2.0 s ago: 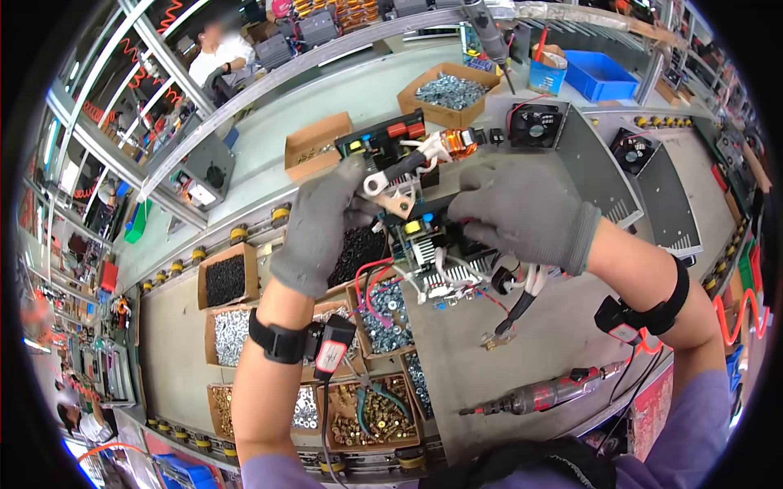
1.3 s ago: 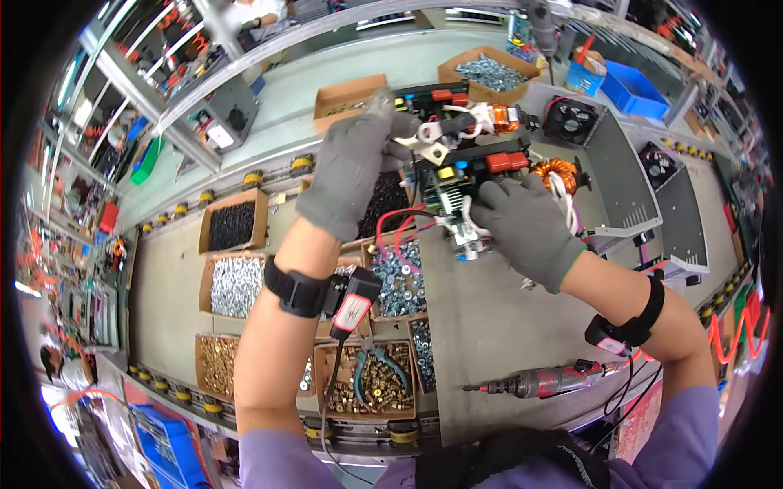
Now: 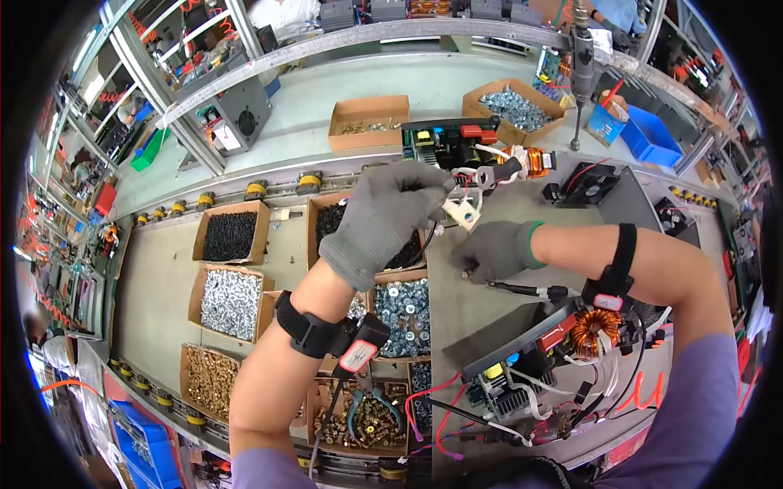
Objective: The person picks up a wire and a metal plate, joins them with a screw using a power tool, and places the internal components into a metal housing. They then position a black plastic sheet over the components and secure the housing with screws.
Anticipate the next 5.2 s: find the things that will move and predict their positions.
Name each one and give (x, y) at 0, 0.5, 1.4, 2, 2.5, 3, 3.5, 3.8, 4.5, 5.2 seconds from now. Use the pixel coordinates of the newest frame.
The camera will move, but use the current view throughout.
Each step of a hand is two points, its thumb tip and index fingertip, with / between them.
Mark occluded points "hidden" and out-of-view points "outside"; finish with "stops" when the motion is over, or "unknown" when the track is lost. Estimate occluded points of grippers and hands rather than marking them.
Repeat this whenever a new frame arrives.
red and gray pneumatic screwdriver: (532, 433) (532, 433) (532, 433) (532, 433) (532, 433) (532, 433) (539, 429) (536, 447) (600, 312) (584, 311)
small copper metal plate: (462, 214) (494, 200) (487, 198) (487, 188) (510, 223) (474, 247) (507, 267) (507, 258) (526, 259) (509, 250)
brass bolt: (466, 273) (524, 210) (521, 189) (497, 175) hidden hidden hidden hidden (518, 255) (509, 239)
left hand: (441, 195)/(446, 186) (489, 162)/(478, 164) (475, 196)/(482, 190) (481, 175)/(485, 153) (499, 186)/(489, 174) (467, 235)/(468, 232) (493, 254)/(499, 249) (490, 249)/(496, 242) (513, 252)/(517, 248) (509, 221)/(504, 220)
right hand: (479, 281)/(474, 268) (529, 236)/(525, 213) (526, 210)/(517, 181) (501, 191)/(489, 161) (509, 212)/(491, 193) (584, 170)/(580, 128) (535, 452)/(548, 422) (533, 462)/(551, 436) (589, 335)/(595, 298) (581, 317)/(575, 293)

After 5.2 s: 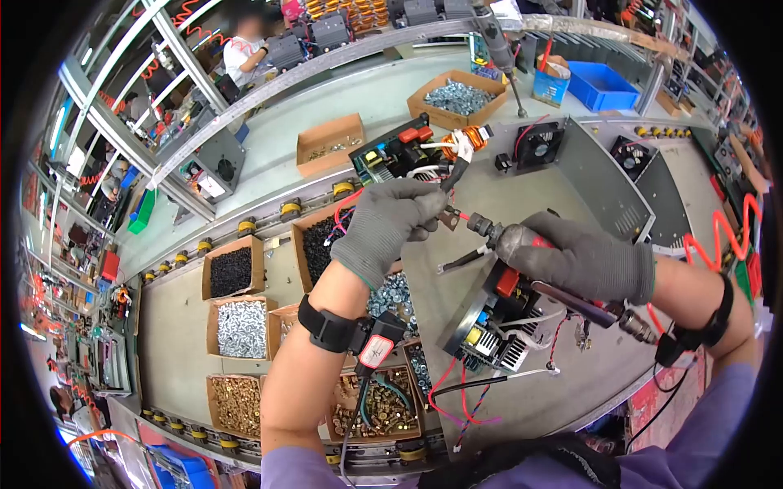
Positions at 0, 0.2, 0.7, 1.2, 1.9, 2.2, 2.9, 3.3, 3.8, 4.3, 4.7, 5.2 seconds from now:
red and gray pneumatic screwdriver: (538, 257) (541, 252) (543, 236) (485, 198) (508, 214) (528, 240) (535, 272) (518, 278) (519, 270) (519, 262) (521, 271) (518, 269)
small copper metal plate: (449, 219) (452, 213) (451, 222) (400, 203) (415, 220) (433, 222) (413, 201) (428, 199) (419, 204) stops
brass bolt: (445, 209) (442, 197) (442, 210) (391, 188) (408, 203) (428, 213) (413, 190) (428, 188) (427, 190) (425, 191) stops
left hand: (439, 194)/(440, 196) (429, 183)/(441, 191) (434, 196)/(436, 197) (376, 165)/(385, 181) (400, 193)/(401, 189) (417, 211)/(423, 202) (397, 195)/(404, 177) (406, 191)/(418, 173) (393, 204)/(386, 181) (293, 406)/(289, 402) (295, 402)/(299, 396) (308, 399)/(305, 395)
right hand: (514, 255)/(523, 242) (522, 253)/(528, 237) (520, 245)/(540, 231) (474, 215)/(477, 183) (501, 236)/(505, 200) (510, 246)/(521, 216) (475, 264)/(452, 194) (456, 234)/(424, 166) (455, 229)/(417, 176) (463, 226)/(420, 183) (459, 226)/(419, 178) (458, 233)/(420, 190)

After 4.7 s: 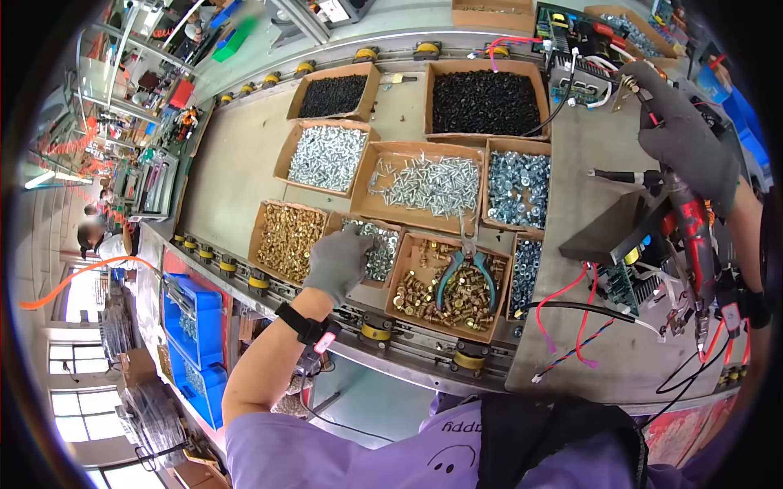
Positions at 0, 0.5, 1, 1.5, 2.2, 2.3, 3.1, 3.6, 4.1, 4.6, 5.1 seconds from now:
red and gray pneumatic screwdriver: (688, 218) (688, 214) (690, 228) (685, 236) (693, 251) (696, 249) (660, 260) (758, 314) (695, 263) (710, 250) (716, 228)
small copper metal plate: (621, 94) (626, 94) (623, 97) (624, 96) (660, 115) hidden hidden hidden (638, 110) (632, 119) (635, 109)
left hand: (360, 254)/(367, 249) (377, 255)/(375, 250) (594, 56)/(593, 50) (630, 68)/(627, 73) (674, 90)/(651, 89) (686, 111)/(660, 100) (670, 111)/(661, 91) (643, 96)/(626, 81) (655, 109)/(642, 94) (652, 100)/(637, 91) (647, 89)/(635, 87)
right hand: (652, 137)/(627, 69) (651, 142)/(624, 80) (650, 140)/(630, 75) (655, 146)/(633, 78) (659, 137)/(670, 59) (663, 138)/(673, 61) (648, 158)/(650, 64) unknown

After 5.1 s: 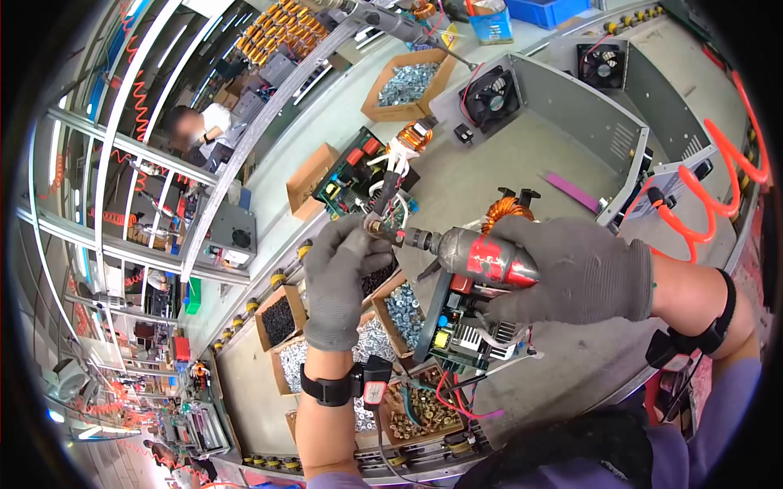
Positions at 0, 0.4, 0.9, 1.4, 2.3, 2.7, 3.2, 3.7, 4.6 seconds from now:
red and gray pneumatic screwdriver: (492, 259) (487, 257) (490, 258) (495, 256) (500, 254) (590, 302) (745, 305) (748, 302) hidden
small copper metal plate: (382, 235) (383, 234) (395, 236) (401, 235) (417, 240) (408, 241) stops
brass bolt: (373, 226) (379, 228) (393, 231) (400, 234) (413, 235) (395, 231) stops
gray metal housing with fan: (655, 104) (655, 104) (655, 104) (655, 104) (655, 104) (655, 104) (655, 104) (655, 104) (628, 125)
handful of silver screws: hidden hidden hidden hidden hidden hidden hidden (366, 336) (510, 382)
left hand: (361, 227)/(368, 221) (364, 225)/(371, 220) (379, 227)/(388, 222) (385, 215)/(403, 229) (409, 213)/(417, 232) (350, 244)/(365, 244) (352, 373)/(344, 364) (366, 339)/(369, 331) (495, 415)/(509, 392)
right hand: (497, 306)/(510, 252) (495, 316)/(499, 259) (526, 301)/(478, 289) (539, 298)/(486, 295) (533, 299)/(522, 246) (611, 361)/(590, 252) (737, 325)/(750, 291) (726, 208)/(733, 181) (685, 185)/(684, 169)

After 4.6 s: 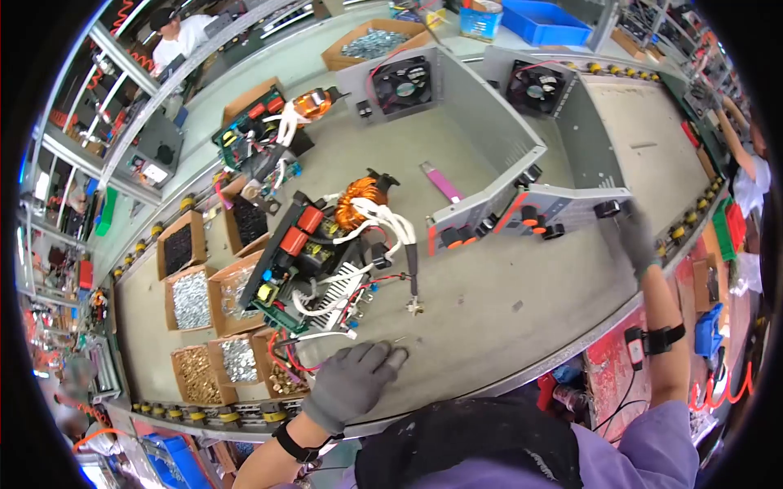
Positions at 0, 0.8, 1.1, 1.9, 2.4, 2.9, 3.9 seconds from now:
circuit board with copper coil and black backing sheet: (308, 263) (291, 269) (298, 271) (156, 348) (150, 265) (259, 165) (412, 149)
gray metal housing with fan: (471, 134) (471, 134) (471, 134) (471, 134) (471, 134) (471, 134) (455, 179)
gray metal housing with fan: (575, 141) (581, 206) (585, 175) stops
handful of silver screws: (404, 344) (369, 365) stops
left hand: (386, 376)/(402, 353) (259, 241)/(260, 230) (224, 287)/(272, 324) (194, 383)/(207, 288) (85, 393)/(79, 351) (186, 165)/(214, 140) (357, 138)/(367, 129)
right hand: (615, 208)/(618, 197) (543, 148)/(526, 98) (358, 266)/(328, 199) unknown

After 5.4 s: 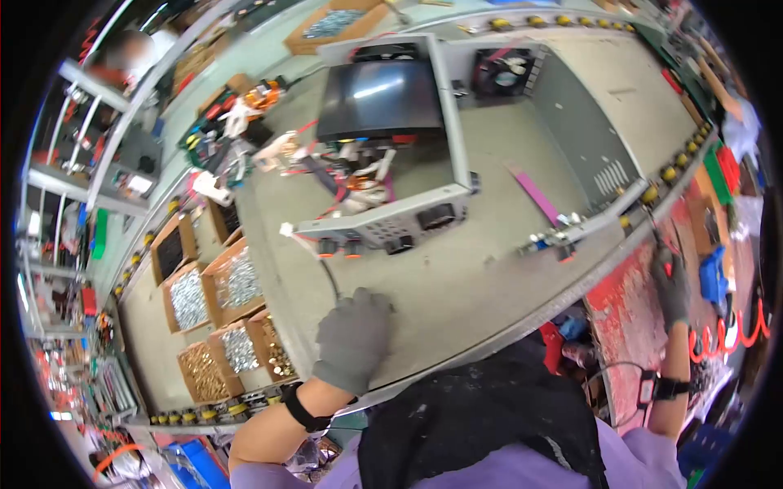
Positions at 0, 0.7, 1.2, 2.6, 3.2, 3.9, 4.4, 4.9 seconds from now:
circuit board with copper coil and black backing sheet: (220, 134) (219, 132) (218, 131) hidden (552, 35) (540, 107) (561, 152) (520, 138)
gray metal housing with fan: (563, 134) (563, 134) (563, 134) (563, 134) (563, 134) (596, 200) (585, 175) (585, 174)
left hand: (376, 315)/(372, 311) (213, 121)/(199, 120) (202, 128)/(193, 117) unknown
right hand: (659, 265)/(672, 251) (676, 218)/(684, 199) (646, 130)/(646, 99) unknown

